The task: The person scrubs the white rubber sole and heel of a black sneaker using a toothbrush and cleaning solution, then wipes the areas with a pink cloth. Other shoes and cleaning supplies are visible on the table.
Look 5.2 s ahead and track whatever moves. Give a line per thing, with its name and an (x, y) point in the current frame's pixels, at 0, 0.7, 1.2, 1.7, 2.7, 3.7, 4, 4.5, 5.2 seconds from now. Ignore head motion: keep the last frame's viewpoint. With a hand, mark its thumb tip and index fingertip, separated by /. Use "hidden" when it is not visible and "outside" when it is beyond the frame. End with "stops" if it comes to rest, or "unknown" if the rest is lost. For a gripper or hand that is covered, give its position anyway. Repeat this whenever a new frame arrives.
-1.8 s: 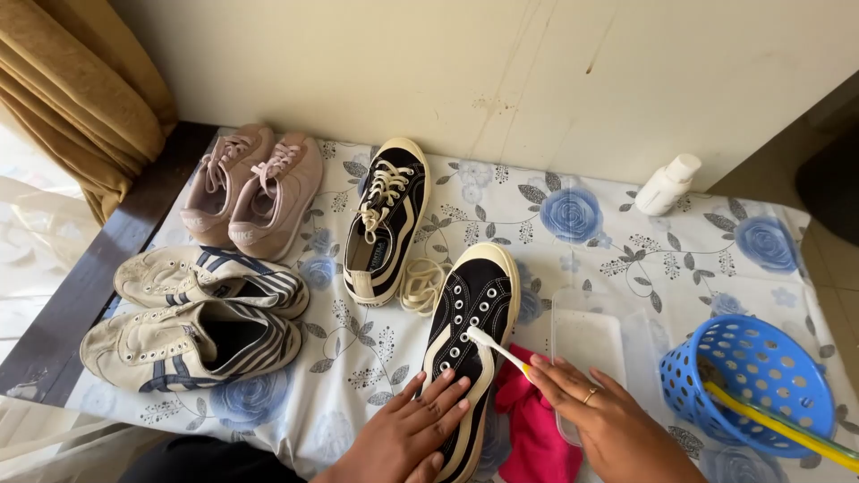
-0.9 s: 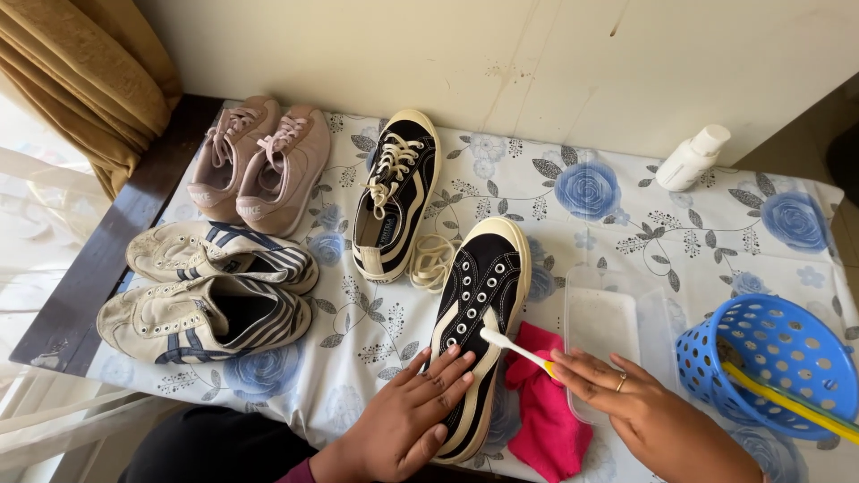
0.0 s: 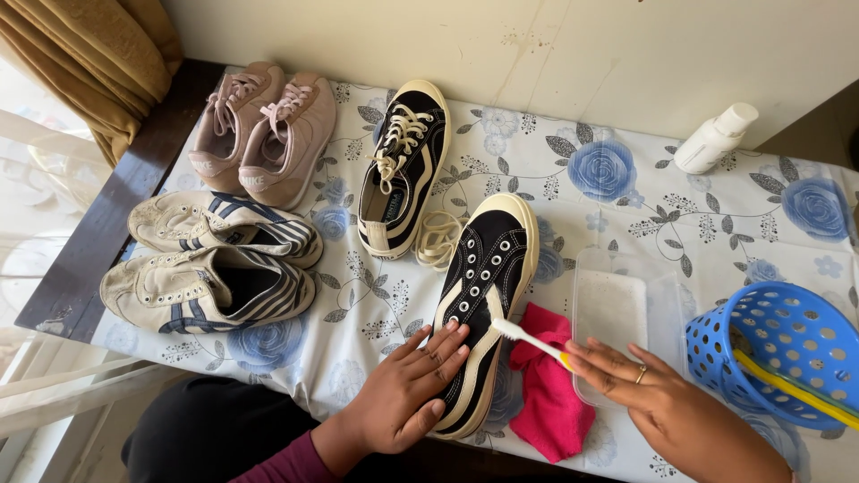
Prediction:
white and yellow toothbrush: (544, 346) (542, 343) (543, 352) (543, 352) (529, 361) (535, 357) (536, 359) (522, 383) (534, 369)
right hand: (627, 398)/(562, 358) (625, 395)/(563, 357) (636, 407)/(564, 368) (632, 407)/(564, 368) (620, 409)/(554, 377) (629, 409)/(560, 375) (627, 412)/(558, 377) (609, 427)/(545, 394) (629, 421)/(562, 384)

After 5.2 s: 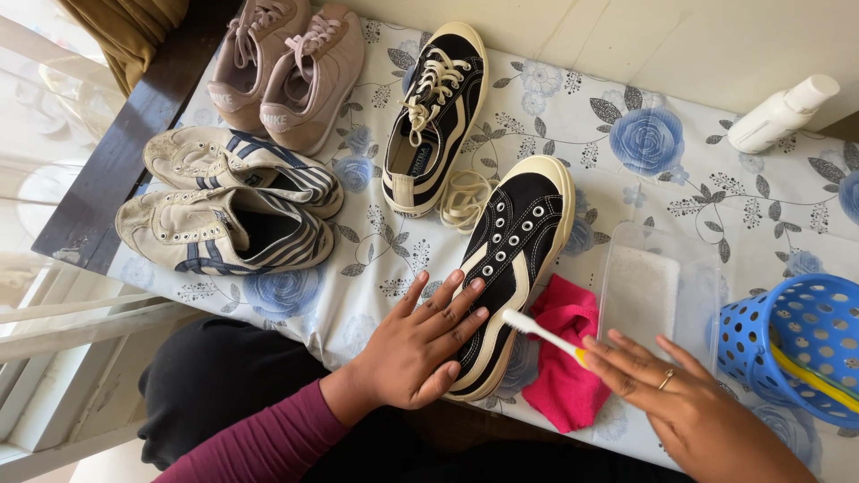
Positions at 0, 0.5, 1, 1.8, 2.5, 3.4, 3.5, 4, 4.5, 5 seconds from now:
white and yellow toothbrush: (557, 341) (559, 341) (560, 330) (549, 339) (540, 349) (544, 349) (551, 339) (549, 357) (541, 364) (545, 354)
right hand: (650, 400)/(586, 358) (653, 409)/(590, 359) (652, 393)/(584, 348) (636, 401)/(576, 353) (627, 408)/(567, 364) (634, 416)/(570, 367) (643, 407)/(578, 361) (646, 424)/(578, 372) (634, 419)/(571, 378) (635, 410)/(570, 372)

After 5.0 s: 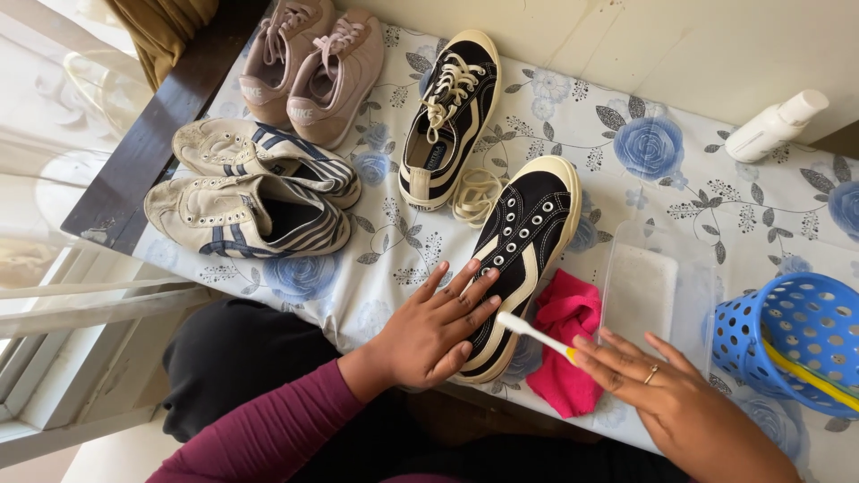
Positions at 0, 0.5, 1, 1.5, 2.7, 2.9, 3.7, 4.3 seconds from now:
white and yellow toothbrush: (549, 341) (545, 335) (537, 356) (555, 329) (549, 347) (550, 340) (539, 352) (535, 355)
right hand: (632, 394)/(573, 356) (632, 389)/(567, 355) (626, 409)/(560, 373) (642, 383)/(575, 350) (635, 402)/(573, 367) (633, 399)/(570, 359) (630, 419)/(560, 376) (625, 420)/(554, 382)

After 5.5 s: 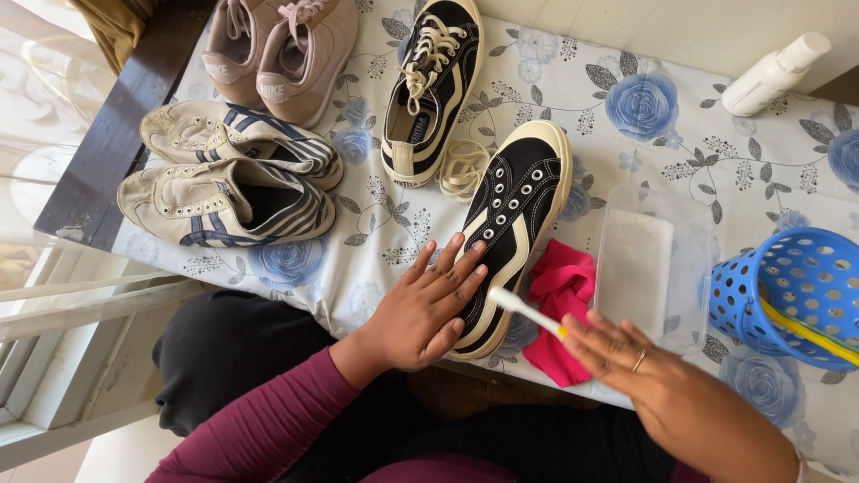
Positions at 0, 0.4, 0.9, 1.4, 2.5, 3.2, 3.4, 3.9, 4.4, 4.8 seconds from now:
white and yellow toothbrush: (542, 319) (526, 345) (539, 325) (521, 348) (510, 350) (505, 356) (524, 339) (507, 358) (507, 345) (491, 362)
right hand: (635, 377)/(563, 341) (626, 399)/(549, 368) (636, 381)/(561, 350) (621, 397)/(546, 374) (620, 391)/(538, 376) (622, 392)/(532, 381) (641, 382)/(546, 362) (626, 397)/(534, 382) (613, 383)/(532, 369) (594, 390)/(518, 382)

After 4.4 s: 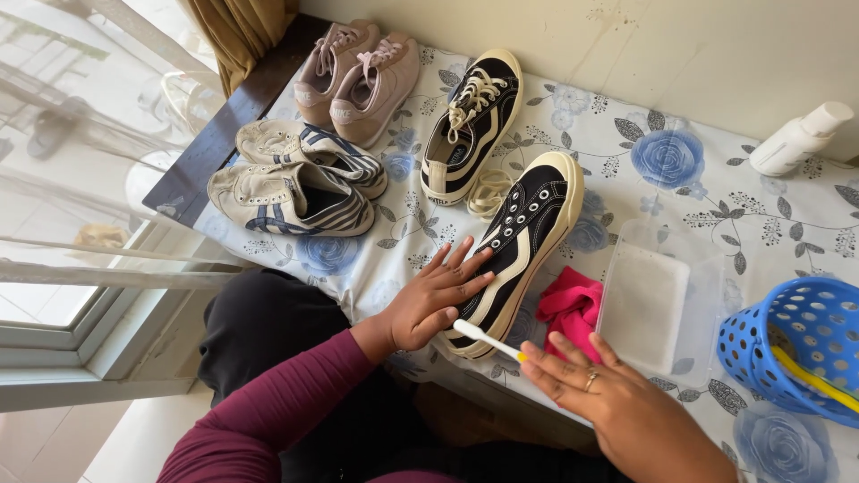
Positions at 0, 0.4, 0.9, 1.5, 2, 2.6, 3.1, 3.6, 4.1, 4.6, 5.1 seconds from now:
white and yellow toothbrush: (503, 346) (486, 357) (491, 355) (499, 349) (495, 358) (495, 358) (508, 345) (500, 355) (503, 348) (502, 356) (529, 327)
right hand: (603, 399)/(523, 367) (582, 400)/(506, 375) (576, 393)/(513, 371) (599, 394)/(519, 366) (599, 391)/(520, 374) (604, 394)/(518, 375) (616, 395)/(531, 364) (612, 394)/(523, 374) (606, 394)/(525, 370) (608, 395)/(526, 372) (631, 371)/(549, 346)

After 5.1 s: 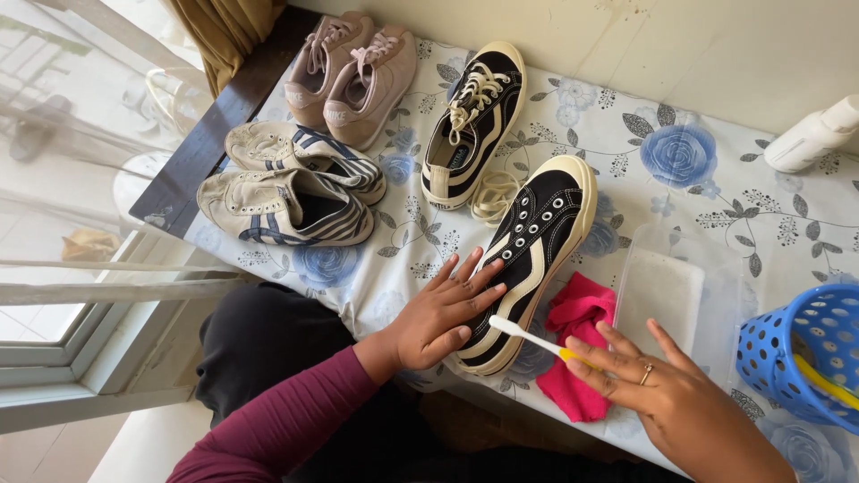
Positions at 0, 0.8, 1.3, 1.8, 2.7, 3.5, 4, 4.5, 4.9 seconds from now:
white and yellow toothbrush: (542, 342) (544, 341) (558, 328) (568, 316) (565, 323) (579, 318) (579, 280) (577, 276) (671, 280)
left hand: (468, 330)/(504, 285) (472, 327)/(504, 281) (479, 328)/(510, 284) (477, 325)/(510, 282) (478, 325)/(510, 284) (479, 325)/(517, 297) (483, 328)/(521, 298) (488, 330)/(526, 298) (490, 331)/(525, 299)
right hand: (650, 388)/(565, 364) (636, 399)/(573, 358) (662, 388)/(578, 341) (656, 380)/(593, 334) (663, 381)/(586, 340) (662, 377)/(601, 334) (654, 349)/(595, 303) (645, 349)/(588, 294) (716, 386)/(678, 306)

